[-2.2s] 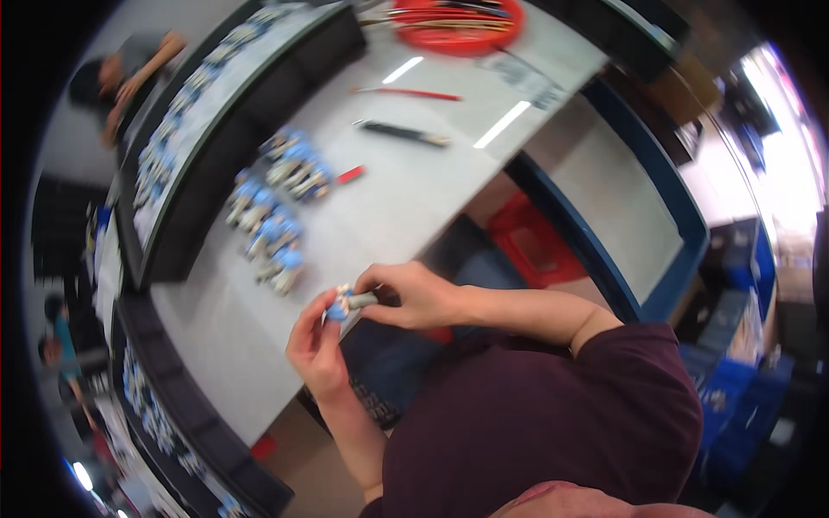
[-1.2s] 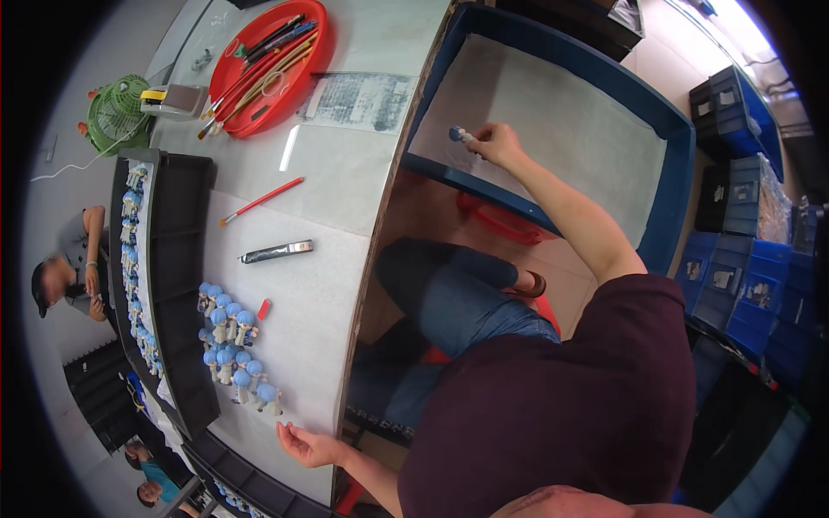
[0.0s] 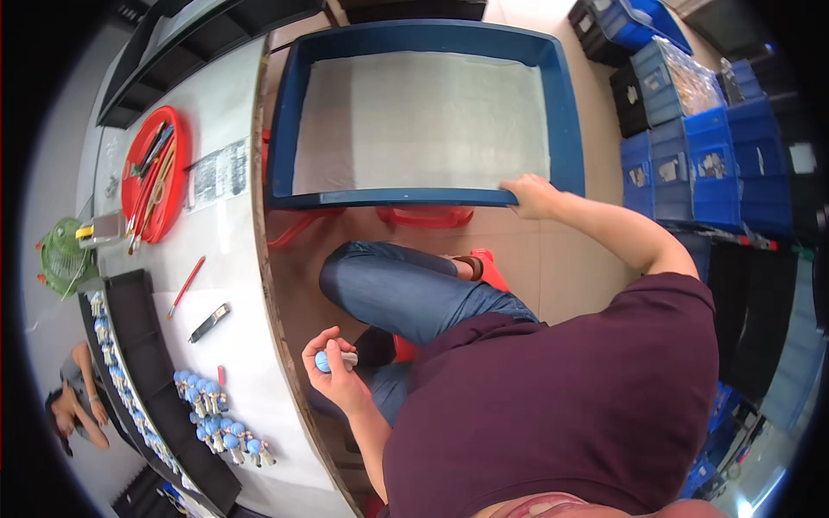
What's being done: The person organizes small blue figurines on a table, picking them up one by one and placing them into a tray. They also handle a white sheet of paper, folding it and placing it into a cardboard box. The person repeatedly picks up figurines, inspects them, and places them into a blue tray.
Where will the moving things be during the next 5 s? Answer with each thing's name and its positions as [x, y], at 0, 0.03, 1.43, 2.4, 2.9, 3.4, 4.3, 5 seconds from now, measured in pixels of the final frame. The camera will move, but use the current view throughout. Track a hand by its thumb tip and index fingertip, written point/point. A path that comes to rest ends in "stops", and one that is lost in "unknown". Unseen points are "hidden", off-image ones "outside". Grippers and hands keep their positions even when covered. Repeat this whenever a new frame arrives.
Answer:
blue plastic tray with paper liner: [421, 119] [420, 118] [580, 186] [579, 183] [580, 131] [447, 108] [422, 167] [414, 174]
blue-haired figurine: [334, 361] [335, 362] [347, 355] [351, 387] [339, 388] [344, 376] [385, 364] [373, 258]
left hand: [330, 342]/[325, 336] [332, 342]/[327, 336] [344, 332]/[340, 325] [346, 365]/[343, 360] [337, 367]/[333, 362] [347, 362]/[343, 357] [395, 344]/[392, 337] [348, 303]/[348, 283]
right hand: [519, 206]/[507, 193] [518, 205]/[507, 192] [628, 172]/[619, 175] [609, 167]/[604, 169] [606, 161]/[610, 161] [520, 183]/[524, 173] [471, 245]/[461, 211] [388, 267]/[373, 245]

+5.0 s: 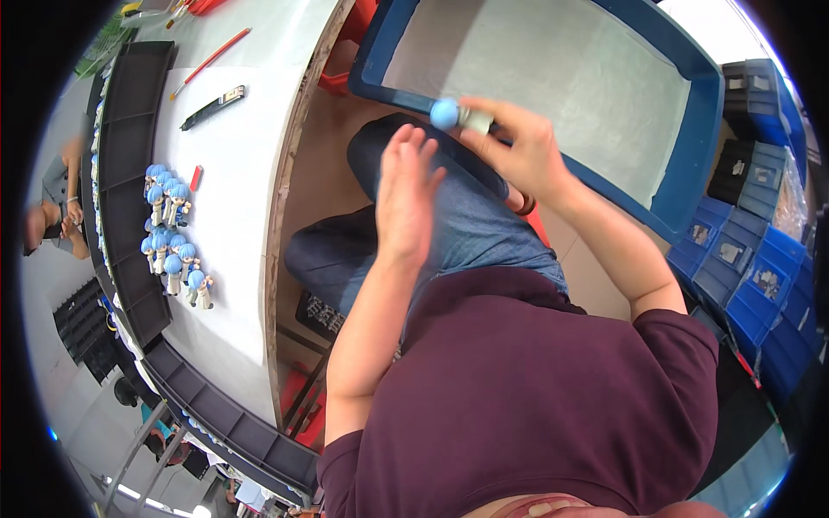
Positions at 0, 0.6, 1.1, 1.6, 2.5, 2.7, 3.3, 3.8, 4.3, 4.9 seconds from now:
blue-haired figurine: [459, 117] [435, 73] [419, 89] [423, 92] hidden hidden hidden hidden hidden hidden
blue-haired figurine: [196, 286] [196, 286] [196, 286] [196, 286] [196, 286] [196, 286] [199, 290] [202, 271] [215, 295] [214, 296]
left hand: [401, 146]/[409, 128] [346, 287]/[343, 274] [345, 285]/[344, 273] unknown
right hand: [470, 137]/[468, 103] [440, 65]/[440, 69] [420, 84]/[428, 84] [434, 81]/[427, 78] [440, 58]/[437, 50] [452, 24]/[452, 13] [221, 285]/[196, 299] [209, 277]/[188, 253] [211, 278]/[221, 274] [218, 285]/[215, 275]

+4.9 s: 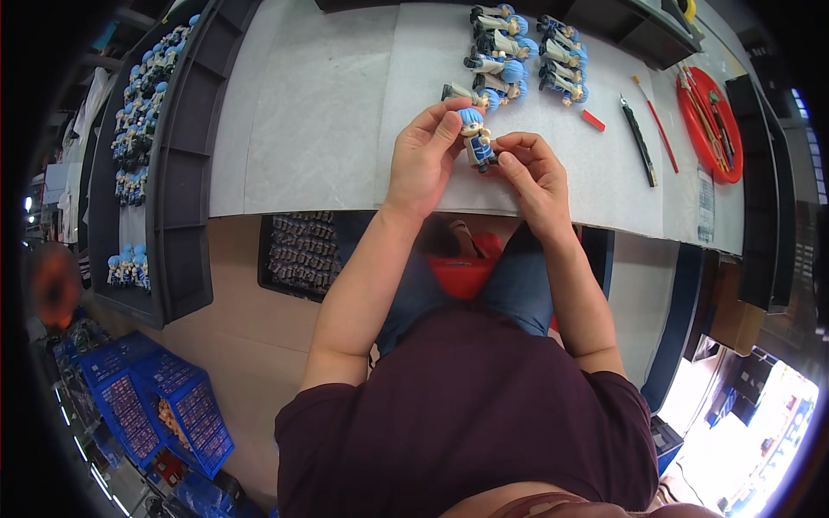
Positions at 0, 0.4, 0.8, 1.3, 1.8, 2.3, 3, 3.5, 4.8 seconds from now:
blue-haired figurine: [477, 137] [479, 136] [486, 134] [490, 136] [485, 137] [686, 265] hidden hidden [601, 241]
left hand: [450, 111]/[468, 101] [457, 110]/[474, 101] [468, 129]/[476, 102] [475, 132]/[480, 105] [467, 135]/[474, 102] [436, 132]/[447, 103] [438, 146]/[444, 117] [469, 151]/[476, 127] [426, 120]/[438, 98]
right hand: [505, 154]/[499, 139] [484, 173]/[500, 134] [499, 161]/[516, 122] [489, 168]/[522, 124] [491, 164]/[510, 133] [681, 276]/[689, 277] [594, 238]/[593, 243] [601, 243]/[602, 242] [593, 257]/[593, 254]

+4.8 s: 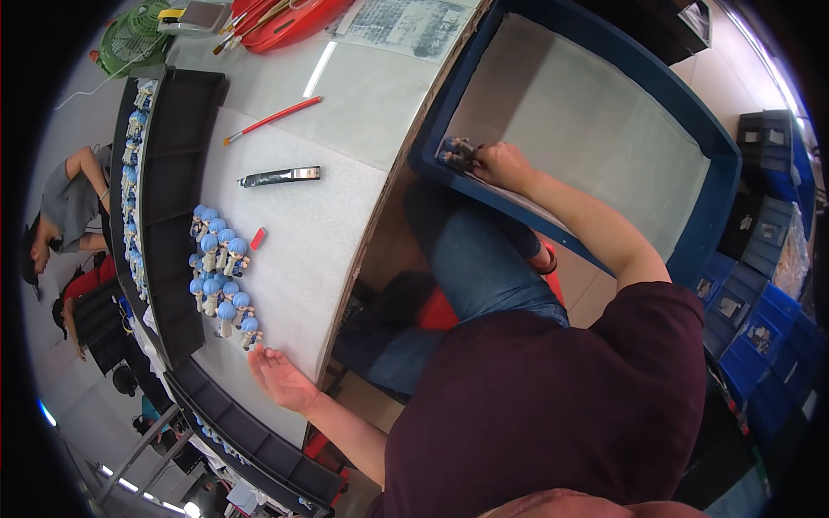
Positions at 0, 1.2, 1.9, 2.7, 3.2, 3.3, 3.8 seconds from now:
blue-haired figurine: [247, 332] [259, 333] [270, 346] [271, 344] stops
left hand: [261, 368]/[251, 351] [267, 333]/[246, 329] [253, 362]/[249, 339] [255, 361]/[252, 341] [262, 356]/[256, 333] [263, 357]/[254, 336] [265, 361]/[247, 345]
right hand: [476, 170]/[475, 164] [312, 343]/[300, 345] [284, 347]/[276, 333] [284, 346]/[268, 327] [290, 353]/[261, 334] [288, 353]/[259, 334] [288, 345]/[260, 323]

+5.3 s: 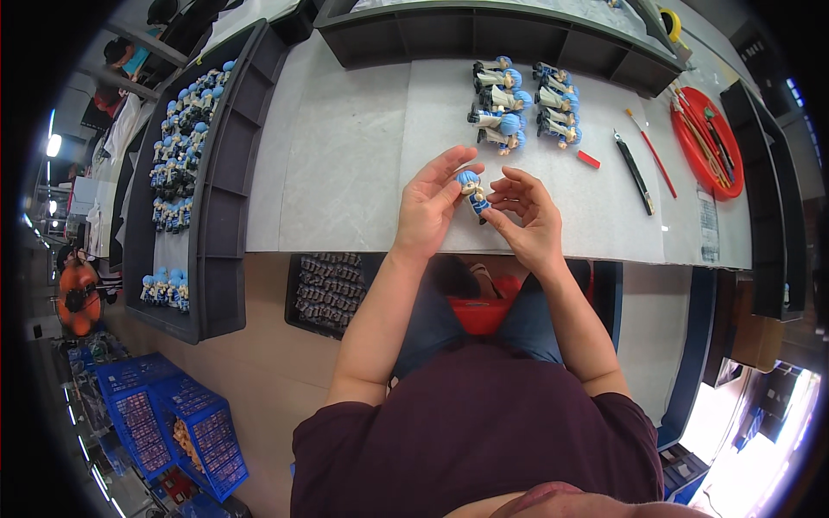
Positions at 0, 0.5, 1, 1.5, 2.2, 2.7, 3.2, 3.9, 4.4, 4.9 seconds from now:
blue-haired figurine: [474, 193] [476, 192] [685, 281] [619, 270] [627, 273] stops
blue-haired figurine: [497, 123] [497, 123] [497, 123] [497, 123] [502, 121] [489, 181] [473, 181] stops
left hand: [461, 181]/[462, 147] [462, 182]/[462, 151] [444, 183]/[449, 158] [445, 182]/[451, 160] [506, 136]/[511, 110] [457, 163]/[487, 152] [452, 167]/[469, 152] [450, 164]/[470, 155] [454, 167]/[471, 155] [454, 174]/[465, 152]
right hand: [485, 212]/[503, 170] [475, 225]/[495, 179] [672, 288]/[685, 287] [623, 271]/[627, 272] [660, 274]/[675, 267] [510, 219]/[513, 187] [483, 208]/[486, 179] [480, 213]/[489, 178] [484, 213]/[495, 175] [505, 213]/[498, 172]

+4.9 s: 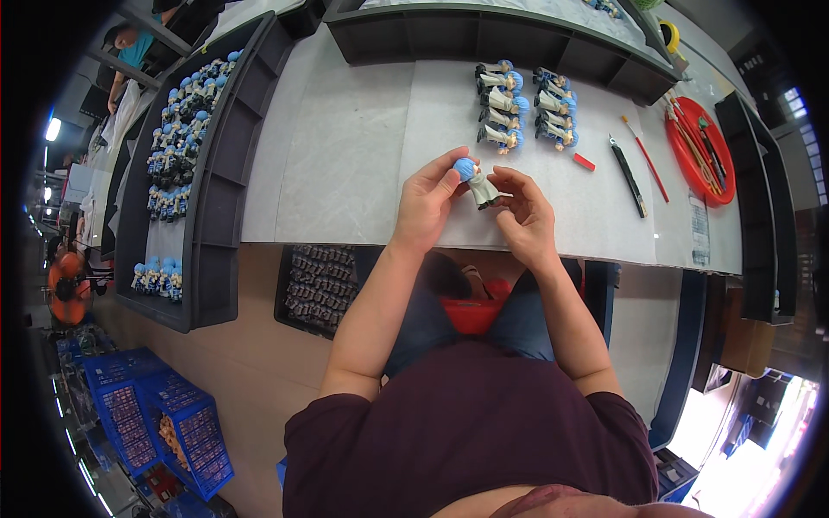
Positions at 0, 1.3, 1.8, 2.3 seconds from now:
blue-haired figurine: [475, 181] [628, 241] [623, 283] [625, 281]
left hand: [455, 169]/[466, 149] [447, 190]/[459, 180] [444, 180]/[451, 177] [462, 184]/[465, 182]
right hand: [503, 211]/[497, 169] [622, 258]/[650, 253] [627, 284]/[628, 281] [632, 279]/[633, 277]

